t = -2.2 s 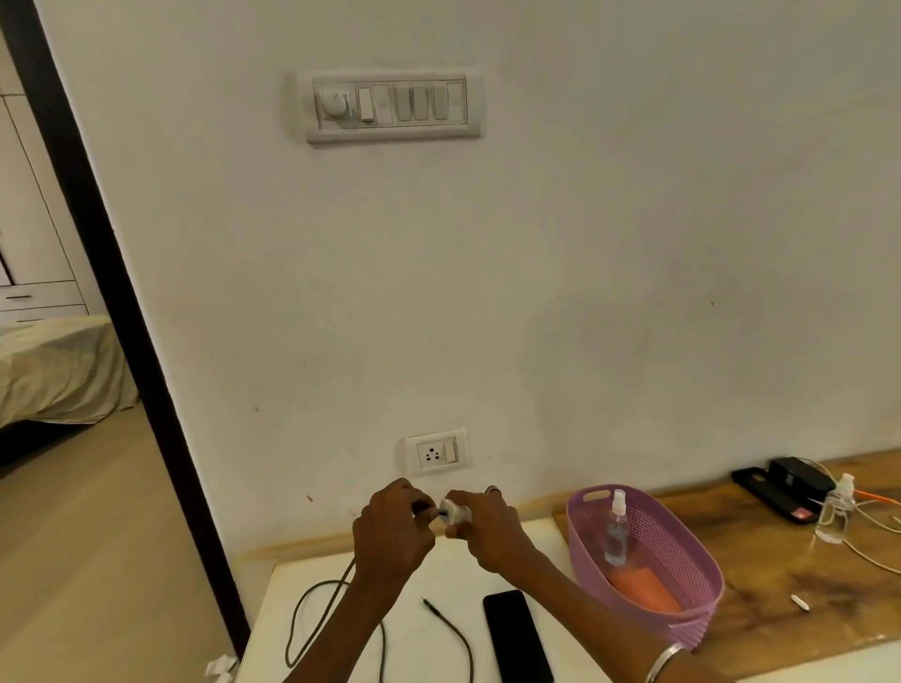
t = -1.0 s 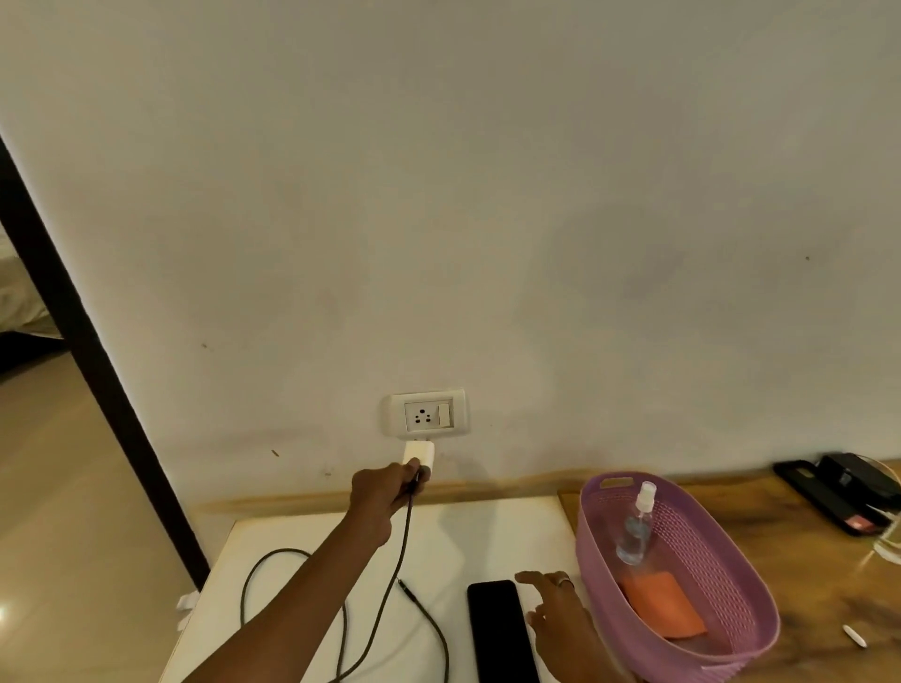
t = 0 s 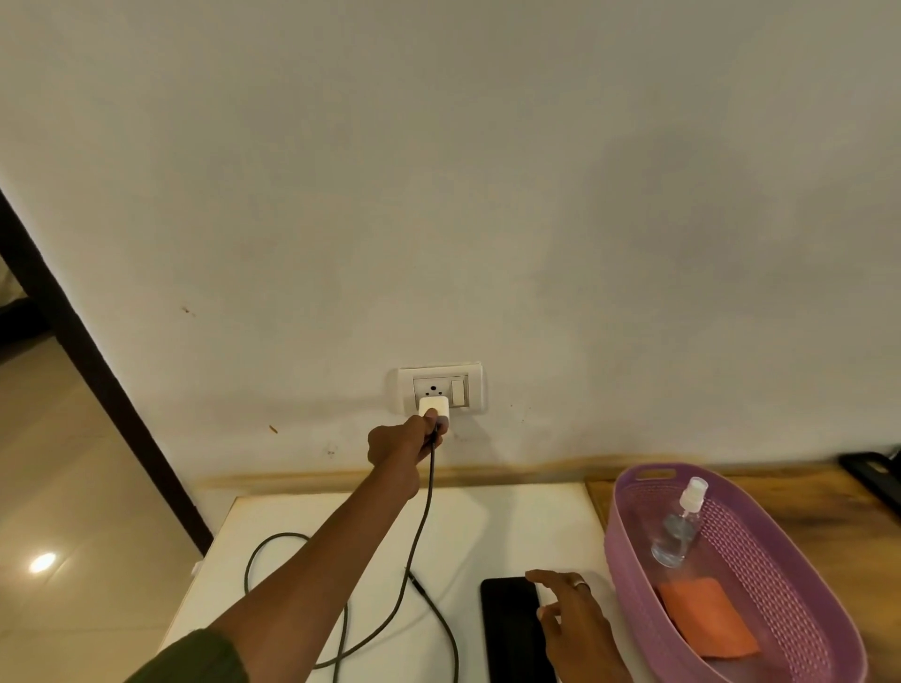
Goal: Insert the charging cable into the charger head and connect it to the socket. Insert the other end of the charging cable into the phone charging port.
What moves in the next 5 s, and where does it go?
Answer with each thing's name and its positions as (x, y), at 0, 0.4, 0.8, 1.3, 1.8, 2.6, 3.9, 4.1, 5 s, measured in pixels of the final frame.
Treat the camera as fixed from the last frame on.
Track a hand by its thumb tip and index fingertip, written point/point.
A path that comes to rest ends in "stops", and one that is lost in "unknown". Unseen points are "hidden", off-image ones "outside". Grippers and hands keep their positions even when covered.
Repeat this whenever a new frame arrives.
dark charging cable: (349, 652) (351, 648) (350, 653) (339, 658) (339, 658) (313, 648) outside outside outside
black smartphone: (515, 632) (515, 632) (515, 632) (515, 632) (515, 632) (512, 649) (543, 588) (534, 590) (520, 614)
left hand: (434, 419)/(430, 429) (435, 411)/(433, 423) (435, 410)/(430, 424) (445, 553)/(447, 554) (437, 626)/(448, 591) (442, 639)/(438, 599) (481, 660)/(494, 673) outside outside/(512, 682)
right hand: (538, 608)/(530, 574) (528, 596)/(514, 564) (523, 589)/(508, 556) (521, 605)/(514, 566) (516, 608)/(527, 569) (477, 646)/(550, 569) (580, 571)/(522, 561) (563, 580)/(516, 562) (538, 597)/(504, 588)

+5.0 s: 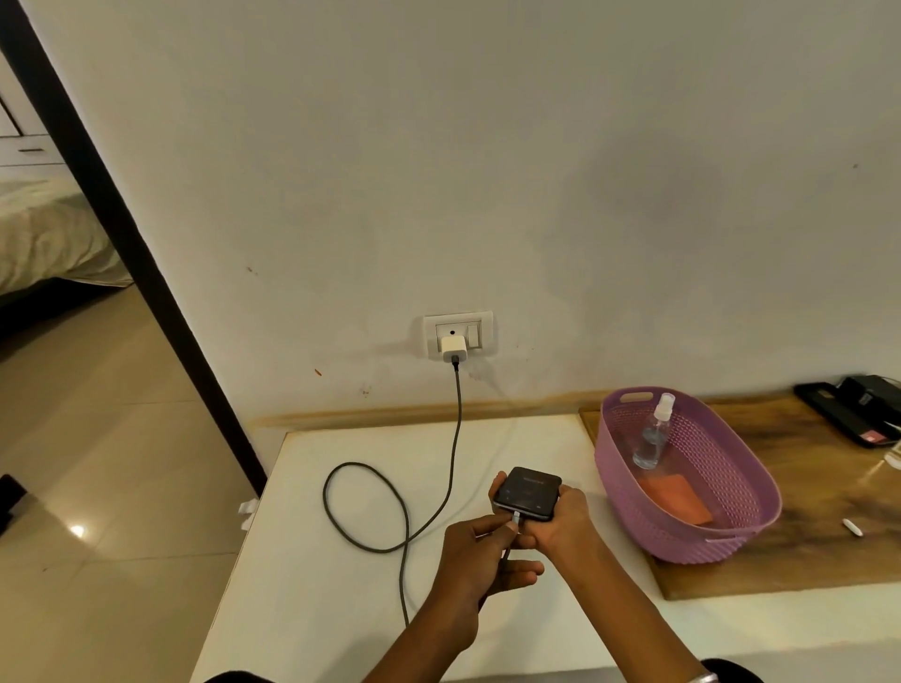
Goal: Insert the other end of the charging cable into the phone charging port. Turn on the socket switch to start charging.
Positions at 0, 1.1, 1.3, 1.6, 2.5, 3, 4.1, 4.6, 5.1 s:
dark charging cable: (407, 542) (410, 537) (409, 538) (408, 539) (416, 536) (422, 526) stops
black smartphone: (528, 493) (521, 481) (519, 477) (514, 473) (539, 504) (535, 516) (528, 525) stops
left hand: (516, 520)/(525, 518) (512, 520)/(486, 498) (514, 515)/(492, 491) (512, 510)/(491, 494) (518, 664)/(512, 624) (432, 588)/(441, 564) (411, 523)/(416, 500) (460, 499)/(440, 466) (430, 474)/(426, 468)
right hand: (542, 477)/(516, 472) (540, 464)/(497, 461) (539, 461)/(493, 460) (539, 457)/(494, 457) (509, 511)/(546, 473) (509, 527)/(551, 480) (507, 519)/(552, 486) (519, 430)/(521, 397) (491, 393)/(478, 341)

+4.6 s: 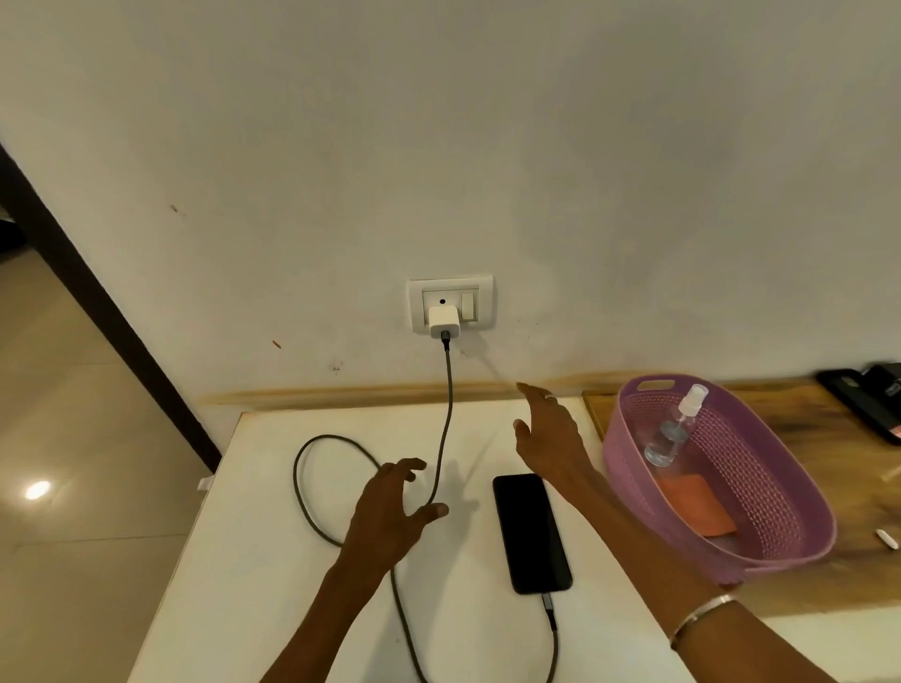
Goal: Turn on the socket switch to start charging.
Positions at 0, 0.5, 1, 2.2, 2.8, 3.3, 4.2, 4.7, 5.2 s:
dark charging cable: (387, 549) (387, 549) (387, 549) (387, 549) (387, 549) (387, 549) (398, 560) (399, 553) (413, 527)
black smartphone: (532, 532) (532, 532) (532, 532) (532, 532) (532, 532) (532, 532) (529, 531) (523, 517) (524, 498)
left hand: (448, 507)/(425, 464) (411, 476)/(408, 467) (417, 476)/(424, 472) (414, 482)/(409, 467) (398, 468)/(409, 479) (410, 397)/(432, 407) (404, 522)/(405, 526) (394, 544)/(408, 513) (388, 523)/(423, 506)
right hand: (519, 422)/(523, 382) (488, 377)/(474, 313) (498, 377)/(470, 319) (576, 514)/(569, 468) (576, 509)/(575, 474) (582, 539)/(585, 511) (530, 608)/(549, 587) (523, 584)/(537, 569) (529, 560)/(538, 555)

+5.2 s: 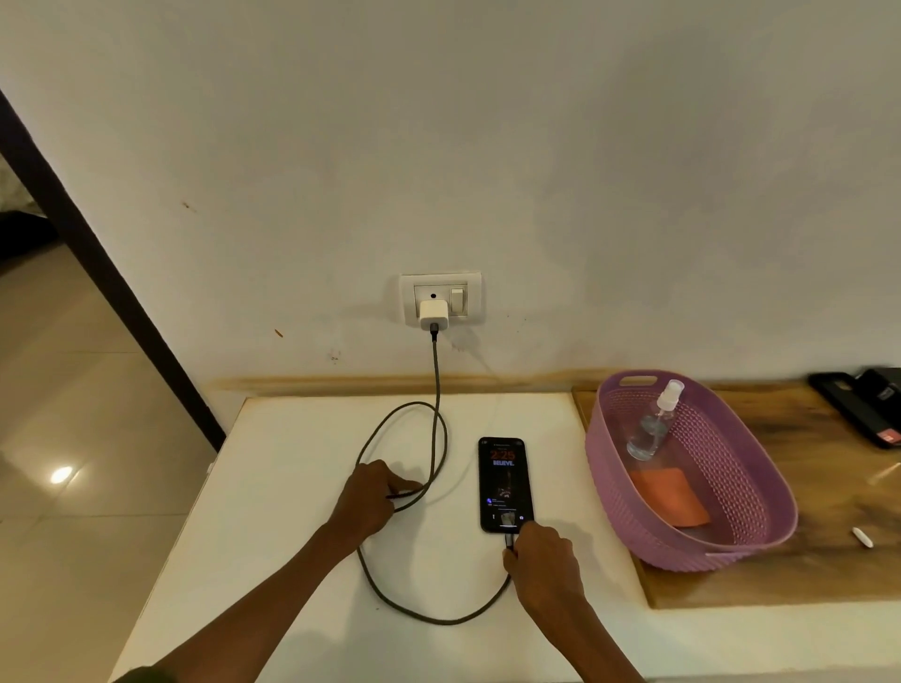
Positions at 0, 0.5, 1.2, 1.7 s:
dark charging cable: (398, 507) (416, 512) (408, 517) (402, 515)
black smartphone: (505, 484) (504, 463) (501, 456) (500, 456)
left hand: (376, 503)/(409, 489) (391, 509)/(414, 511) (394, 500)/(418, 499) (356, 478)/(378, 458)
right hand: (507, 542)/(516, 539) (505, 515)/(516, 507) (503, 506)/(514, 491) (479, 564)/(517, 518)

